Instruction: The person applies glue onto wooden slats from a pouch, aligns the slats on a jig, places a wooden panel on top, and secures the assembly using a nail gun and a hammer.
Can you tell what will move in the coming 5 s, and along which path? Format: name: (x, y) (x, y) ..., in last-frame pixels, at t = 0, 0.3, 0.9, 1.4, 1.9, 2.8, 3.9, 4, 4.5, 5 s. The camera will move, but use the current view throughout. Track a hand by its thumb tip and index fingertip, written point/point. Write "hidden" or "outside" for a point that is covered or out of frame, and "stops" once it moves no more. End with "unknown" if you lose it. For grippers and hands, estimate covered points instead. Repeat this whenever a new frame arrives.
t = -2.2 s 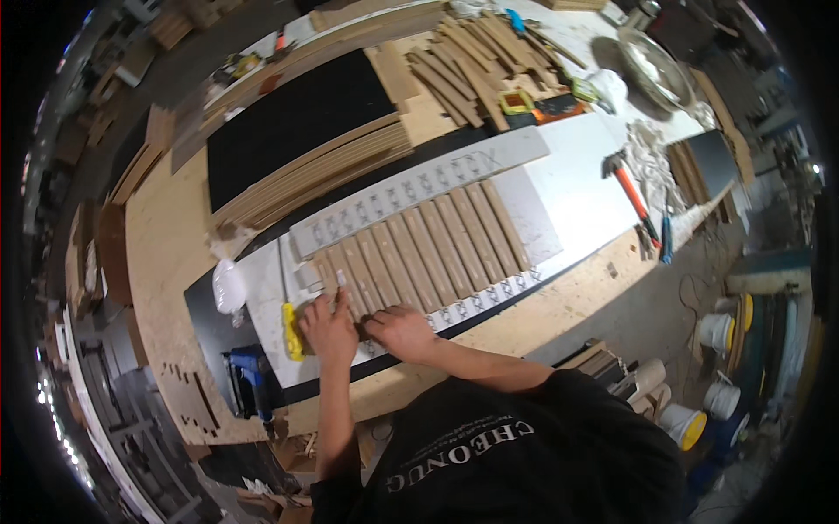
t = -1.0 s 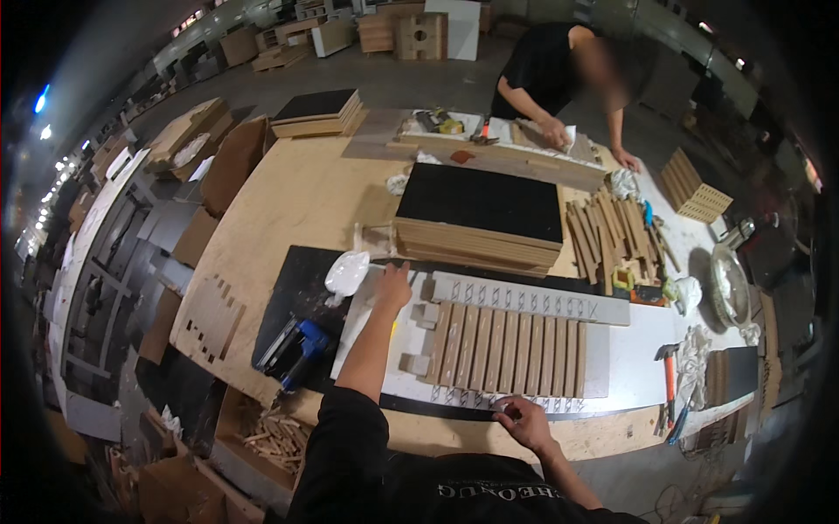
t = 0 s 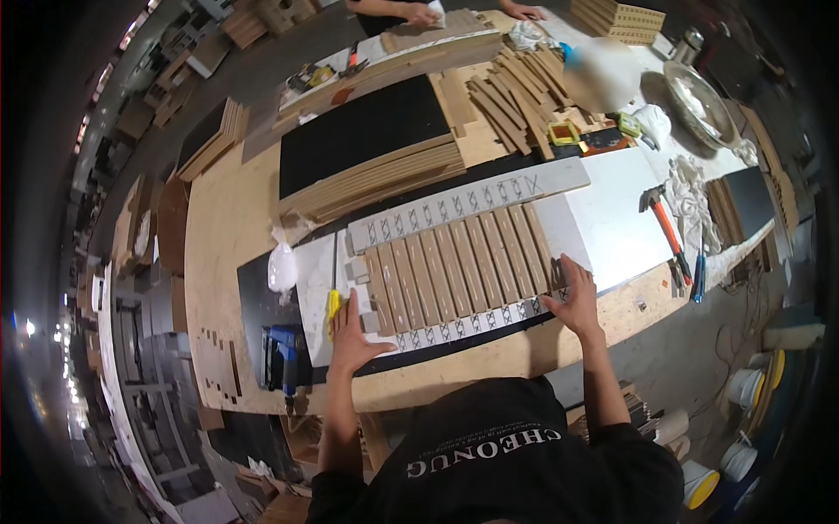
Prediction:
black rectangular wooden panel: (361, 131) (361, 131) (361, 131) (359, 138) (387, 230) (547, 316) (479, 279) (520, 285) (588, 291) (571, 305)
left hand: (390, 345)/(347, 290) (392, 343)/(347, 297) (310, 300)/(308, 313) (297, 200)/(292, 199) (306, 295)/(289, 277) (423, 208)/(469, 175) (397, 327)/(383, 319) (392, 339)/(376, 330) (393, 340)/(382, 340) (400, 340)/(391, 334)
right hand: (546, 299)/(564, 256) (543, 300)/(558, 256) (564, 282)/(569, 259) (430, 153)/(457, 120) (509, 235)/(505, 222) (629, 317)/(659, 310) (589, 248)/(591, 238) (618, 246)/(612, 245) (682, 276)/(669, 274) (666, 286)/(654, 285)

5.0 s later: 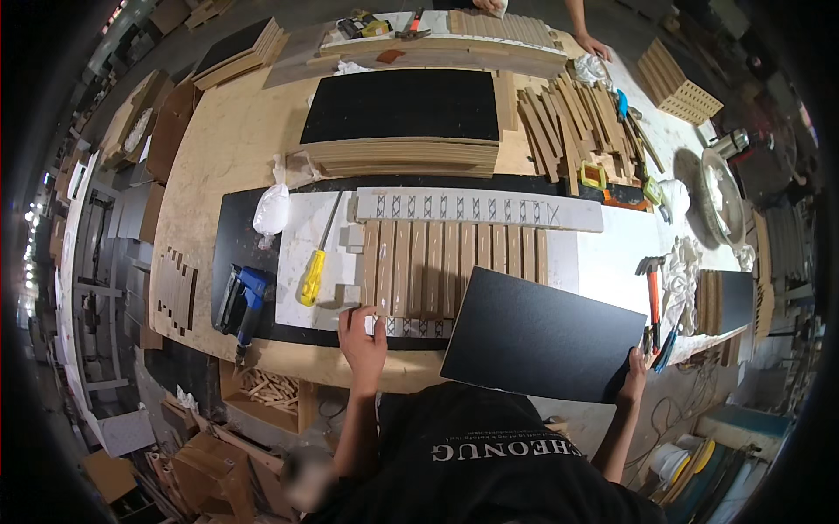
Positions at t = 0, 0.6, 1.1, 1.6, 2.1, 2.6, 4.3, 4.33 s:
black rectangular wooden panel: (545, 337) (594, 352) (604, 348) (602, 349) (602, 350) (604, 354) (587, 357) (595, 356)
left hand: (378, 321)/(371, 313) (415, 337)/(414, 327) (474, 286)/(481, 271) (482, 291)/(494, 277) (494, 281)/(509, 272) (508, 283)/(527, 272) (464, 289)/(457, 265) (468, 286)/(464, 266)
right hand: (637, 350)/(626, 345) (662, 388)/(650, 376) (656, 402)/(644, 391) (654, 402)/(643, 393) (652, 407)/(641, 395) (651, 410)/(641, 400) (643, 401)/(632, 388) (648, 408)/(635, 394)

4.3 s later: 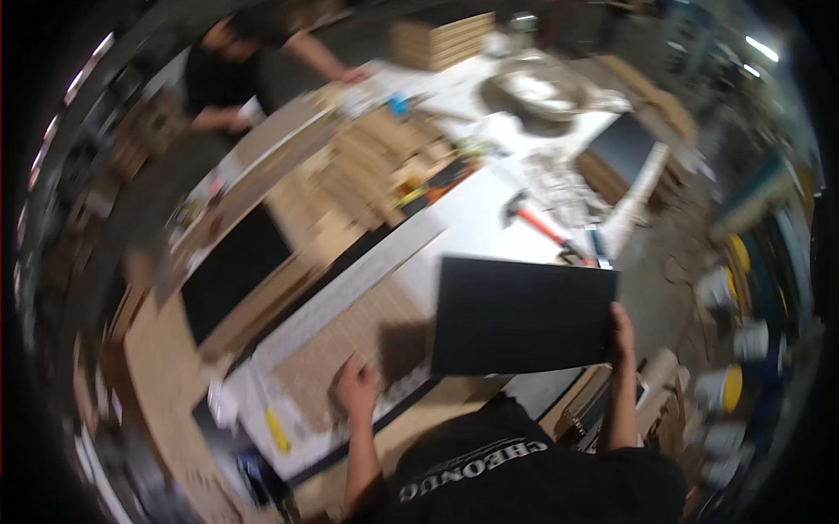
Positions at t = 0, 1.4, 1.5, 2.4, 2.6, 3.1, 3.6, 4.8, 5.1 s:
black rectangular wooden panel: (527, 317) (527, 392) (528, 396) (456, 336) (450, 332) (448, 290) (504, 324) (473, 306) (472, 311)
left hand: (371, 367)/(357, 356) (402, 366)/(411, 373) (404, 367)/(417, 382) (370, 388)/(359, 375) (365, 380)/(354, 371) (343, 370)/(329, 363) (352, 359)/(350, 359) (380, 345)/(375, 338) (381, 344)/(374, 334)
right hand: (614, 305)/(593, 306) (622, 404)/(609, 401) (620, 409)/(606, 406) (520, 305)/(514, 280) (507, 304)/(493, 291) (578, 366)/(546, 361) (584, 321)/(558, 324) (555, 305)/(531, 310) (548, 305)/(524, 312)

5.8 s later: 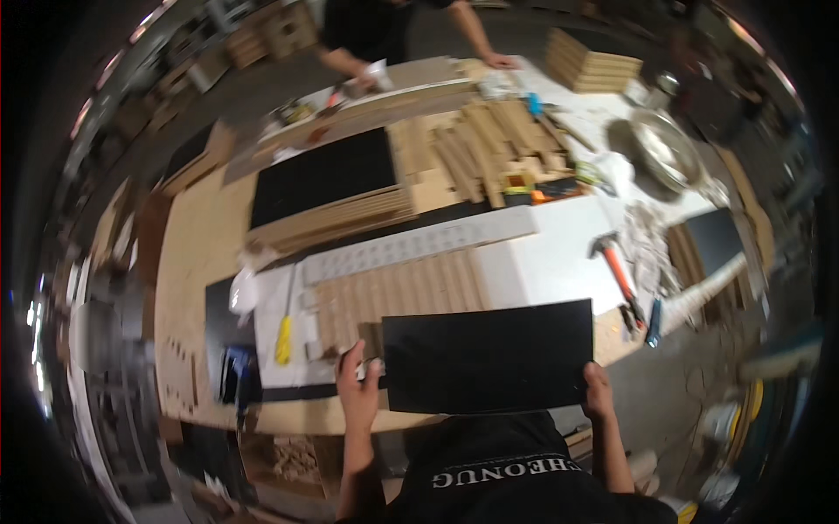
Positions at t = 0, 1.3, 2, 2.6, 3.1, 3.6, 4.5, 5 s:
black rectangular wooden panel: (488, 359) (399, 318) (394, 315) (400, 307) (433, 299) (402, 302) (398, 312) (402, 291)
left hand: (376, 362)/(361, 345) (328, 338)/(318, 330) (320, 337)/(314, 326) (317, 341)/(313, 329) (314, 323)/(313, 329) (313, 319)/(313, 320) (339, 366)/(334, 340) (330, 352)/(329, 329)
right hand: (587, 365)/(576, 370) (489, 298)/(495, 277) (487, 305)/(488, 287) (486, 304)/(486, 286) (471, 289)/(474, 280) (473, 297)/(483, 297) (483, 331)/(475, 318) (463, 328)/(457, 318)

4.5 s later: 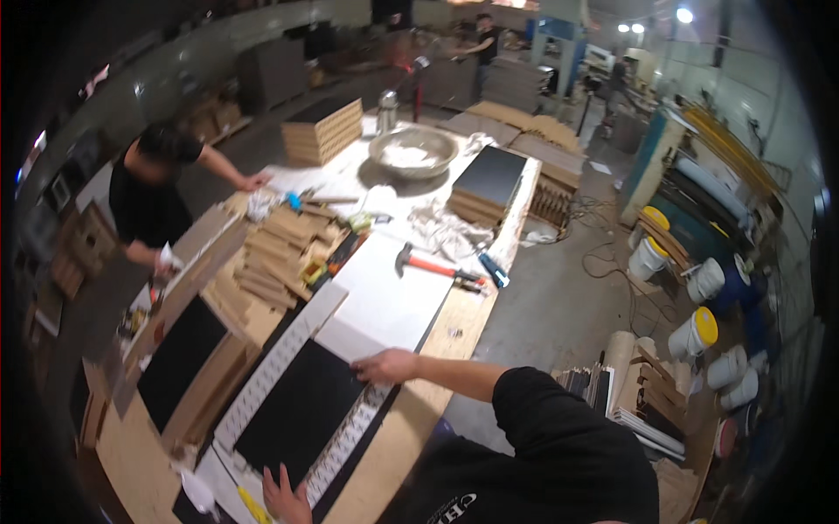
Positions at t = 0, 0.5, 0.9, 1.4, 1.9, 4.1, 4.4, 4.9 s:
black rectangular wooden panel: (302, 413) (293, 399) (287, 431) (303, 416) (301, 405) (315, 390) stops
left hand: (303, 485)/(281, 468) (296, 486)/(278, 468) (284, 495)/(269, 480) (302, 491)/(276, 469) (300, 480)/(266, 454) (294, 488)/(273, 482) (301, 488)/(274, 474) (303, 483)/(271, 469)
right hand: (375, 380)/(362, 377) (360, 390)/(349, 386) (356, 406)/(347, 403) (369, 394)/(362, 387) (368, 397)/(356, 392) (335, 443)/(326, 430) (337, 437)/(334, 426) (324, 447)/(319, 439)

